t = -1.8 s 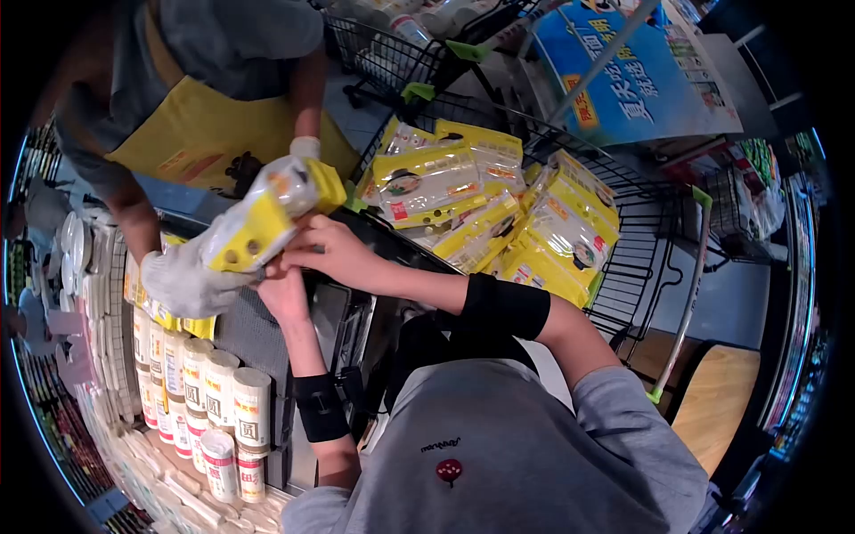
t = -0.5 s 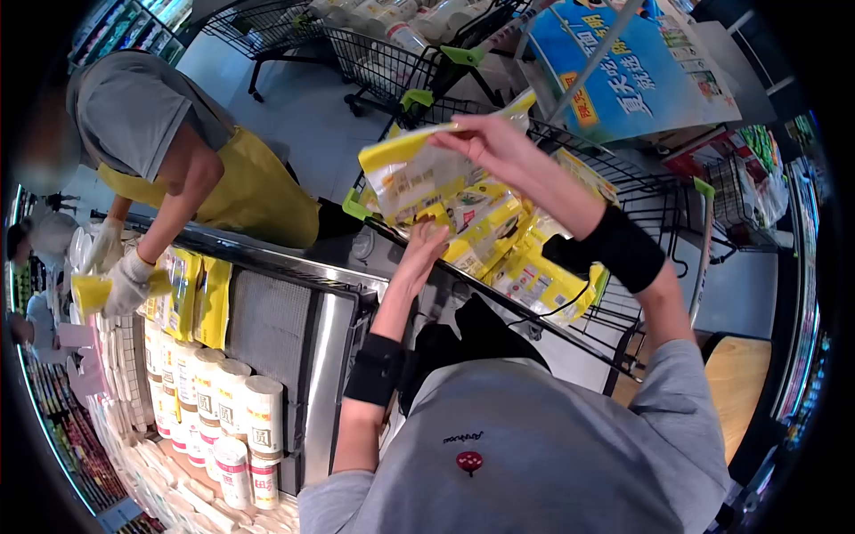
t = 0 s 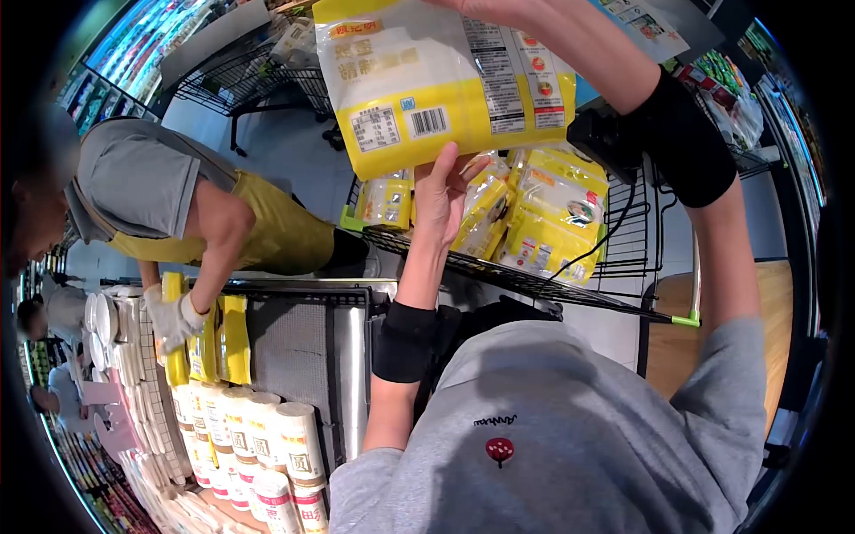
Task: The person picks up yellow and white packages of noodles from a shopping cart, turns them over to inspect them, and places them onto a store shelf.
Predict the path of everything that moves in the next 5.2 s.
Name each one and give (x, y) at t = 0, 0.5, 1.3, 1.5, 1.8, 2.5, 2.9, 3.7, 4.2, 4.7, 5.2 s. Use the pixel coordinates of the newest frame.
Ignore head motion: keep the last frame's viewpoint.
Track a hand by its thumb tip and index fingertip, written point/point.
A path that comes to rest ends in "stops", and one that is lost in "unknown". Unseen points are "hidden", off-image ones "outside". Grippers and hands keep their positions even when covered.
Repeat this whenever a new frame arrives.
yellow and white noodle package: (445, 83) (433, 126) (415, 198) (382, 208) (361, 203) (343, 208) (319, 244) (247, 286) (252, 365) stops
yellow and white noodle package: (453, 149) (453, 149) (453, 149) (453, 149) (453, 149) (453, 149) (453, 149) (453, 149) (451, 147) (448, 127) (502, 104)

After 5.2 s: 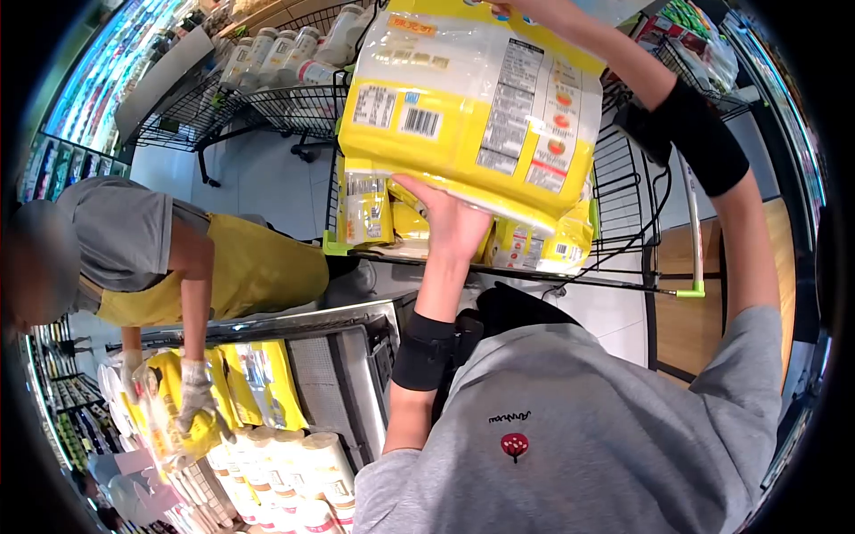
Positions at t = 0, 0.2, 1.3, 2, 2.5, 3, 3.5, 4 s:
yellow and white noodle package: (468, 113) (467, 121) (427, 168) (329, 223) (337, 257) (335, 272) (330, 263) (333, 291)
left hand: (392, 173)/(458, 127) (381, 203)/(459, 135) (393, 216)/(405, 188) (302, 289)/(307, 247) (304, 317)/(307, 283) (305, 340)/(305, 300) (291, 361)/(294, 317) (298, 369)/(300, 327)
right hand: outside/(475, 2) outside/(474, 1) (438, 242)/(414, 226) (364, 250)/(297, 254) (395, 274)/(341, 275) (391, 269)/(356, 270) (387, 323)/(350, 289) (363, 318)/(328, 264)

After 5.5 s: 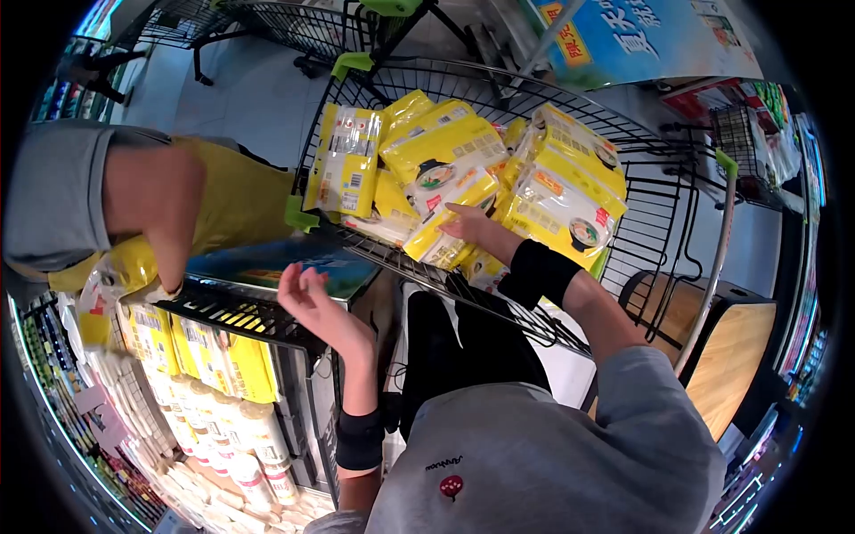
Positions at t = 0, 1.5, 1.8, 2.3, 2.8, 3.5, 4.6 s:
yellow and white noodle package: (452, 218) (554, 339) (460, 356) (368, 379) (381, 325) (261, 391) (279, 370)
left hand: (311, 275)/(296, 265) (480, 397)/(524, 311) (473, 425)/(502, 343) (385, 387)/(402, 299) (351, 342)/(392, 281) (255, 393)/(277, 330) (238, 375)/(263, 320)

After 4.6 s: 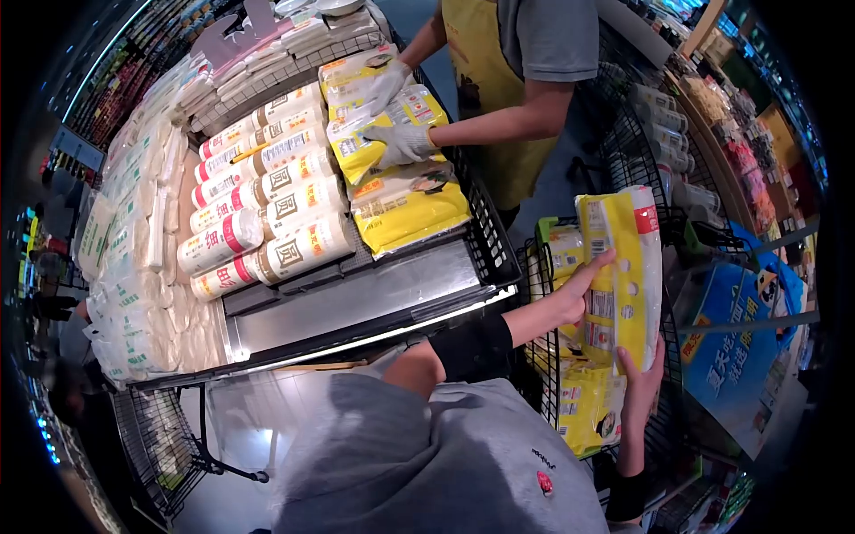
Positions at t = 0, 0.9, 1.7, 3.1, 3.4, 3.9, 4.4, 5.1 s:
yellow and white noodle package: (620, 278) (584, 276) (536, 283) (526, 245) (507, 229) (402, 170) stops
left hand: (612, 251)/(625, 257) (583, 251)/(604, 264) (529, 261)/(560, 277) (459, 210)/(479, 210) (442, 212)/(465, 194) (375, 211)/(389, 209) (621, 343)/(620, 348) (594, 390)/(594, 386)
right hand: (624, 351)/(649, 329) (661, 284)/(675, 244) (613, 258)/(595, 238) (594, 249)/(581, 244) (585, 231)/(558, 226) (553, 207)/(538, 209) (643, 385)/(638, 388) (586, 426)/(588, 426)

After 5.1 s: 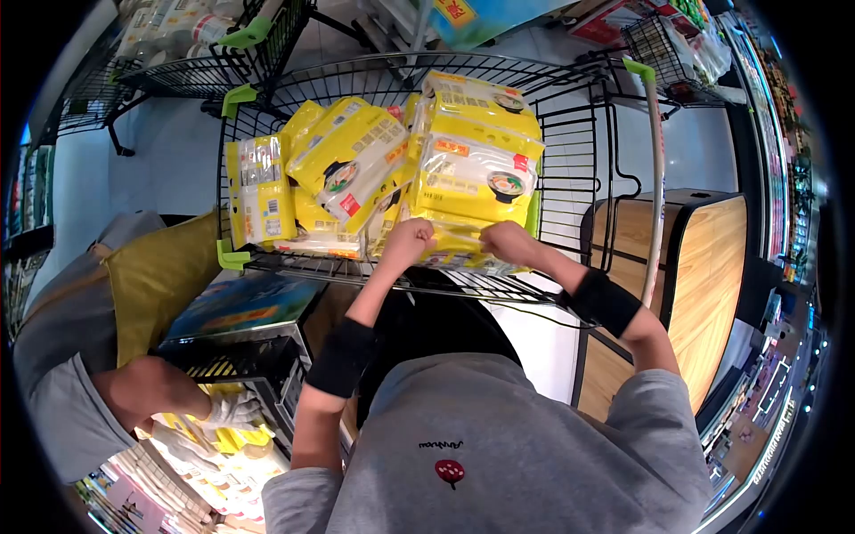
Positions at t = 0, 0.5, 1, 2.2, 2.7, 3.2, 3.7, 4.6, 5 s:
yellow and white noodle package: (474, 180) (502, 208) (466, 299) (313, 361) (224, 389) (225, 443) (242, 439) (267, 402) (270, 377)
left hand: (434, 241)/(429, 239) (347, 203)/(383, 176) (332, 272)/(371, 225) (250, 293)/(282, 313) (153, 411)/(182, 401) (203, 489)/(209, 457) (222, 426)/(211, 394) (231, 421)/(249, 429) (234, 428)/(250, 436)
right hand: (486, 251)/(488, 245) (565, 277)/(579, 260) (647, 292)/(605, 301) (430, 225)/(413, 209) (317, 257)/(304, 225) (232, 401)/(230, 385) (228, 399)/(226, 375) (304, 240)/(308, 228) (318, 213)/(305, 161)

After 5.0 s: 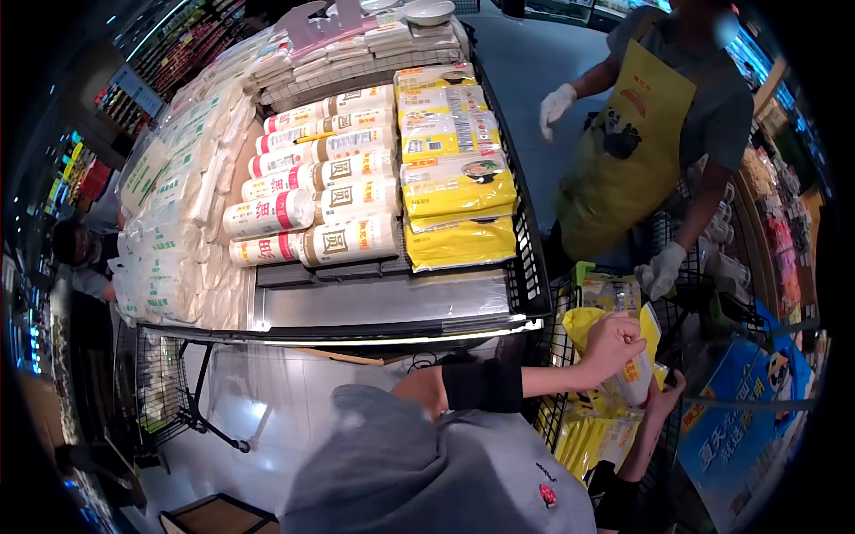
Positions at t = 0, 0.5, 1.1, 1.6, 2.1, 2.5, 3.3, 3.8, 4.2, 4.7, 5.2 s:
yellow and white noodle package: (617, 354) (621, 329) (533, 269) stops
yellow and white noodle package: (621, 461) (621, 461) (621, 461) (621, 461) (621, 461) (619, 459) (686, 499) (713, 507) (709, 496) (675, 483) (665, 444)
left hand: (640, 340)/(624, 345) (633, 280)/(632, 285) (575, 210)/(572, 210) (623, 414)/(621, 414) (628, 444)/(625, 442) (618, 429)/(614, 428) (647, 432)/(625, 448) (690, 478)/(692, 483) (677, 482)/(687, 477) (649, 438)/(646, 468) (650, 417)/(648, 455)
right hand: (653, 377)/(676, 370) (648, 344)/(633, 343) (699, 323)/(676, 324) (644, 475)/(636, 472) (628, 469)/(638, 467) (625, 459)/(624, 458) (677, 507)/(679, 508) (733, 518)/(732, 517) (731, 511)/(731, 511) (700, 458)/(719, 442) (704, 446)/(708, 433)

